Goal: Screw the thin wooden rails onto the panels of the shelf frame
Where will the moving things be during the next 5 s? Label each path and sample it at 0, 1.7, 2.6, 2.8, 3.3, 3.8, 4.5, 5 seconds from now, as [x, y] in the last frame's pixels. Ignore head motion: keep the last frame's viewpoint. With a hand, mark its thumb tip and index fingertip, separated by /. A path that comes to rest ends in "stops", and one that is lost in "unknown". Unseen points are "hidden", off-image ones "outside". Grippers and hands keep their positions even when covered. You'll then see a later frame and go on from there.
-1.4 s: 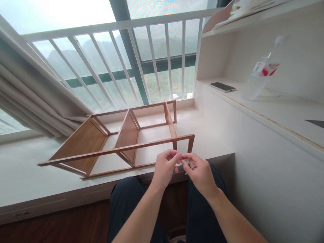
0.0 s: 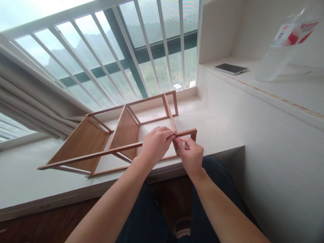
left hand: [173, 135]/[177, 134] [186, 175]/[188, 177] [183, 143]/[186, 148] [180, 142]/[184, 148] [184, 143]/[187, 149] [180, 140]/[185, 145] stops

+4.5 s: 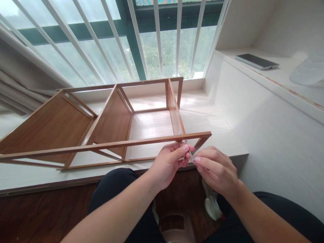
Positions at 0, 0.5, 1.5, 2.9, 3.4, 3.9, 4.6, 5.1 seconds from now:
right hand: [197, 162]/[195, 163] [189, 164]/[191, 166] [196, 162]/[198, 162] [194, 162]/[195, 163] [190, 164]/[190, 164] [195, 161]/[201, 156] [190, 159]/[189, 168] [192, 161]/[195, 155]

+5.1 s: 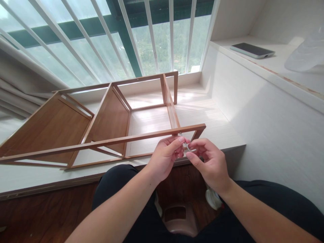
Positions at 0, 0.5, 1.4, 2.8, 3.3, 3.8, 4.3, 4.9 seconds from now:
right hand: [187, 154]/[189, 148] [189, 153]/[194, 150] [187, 153]/[191, 148] [185, 154]/[186, 159] [189, 152]/[193, 148] [187, 152]/[186, 157] [186, 154]/[188, 152] [190, 150]/[192, 149]

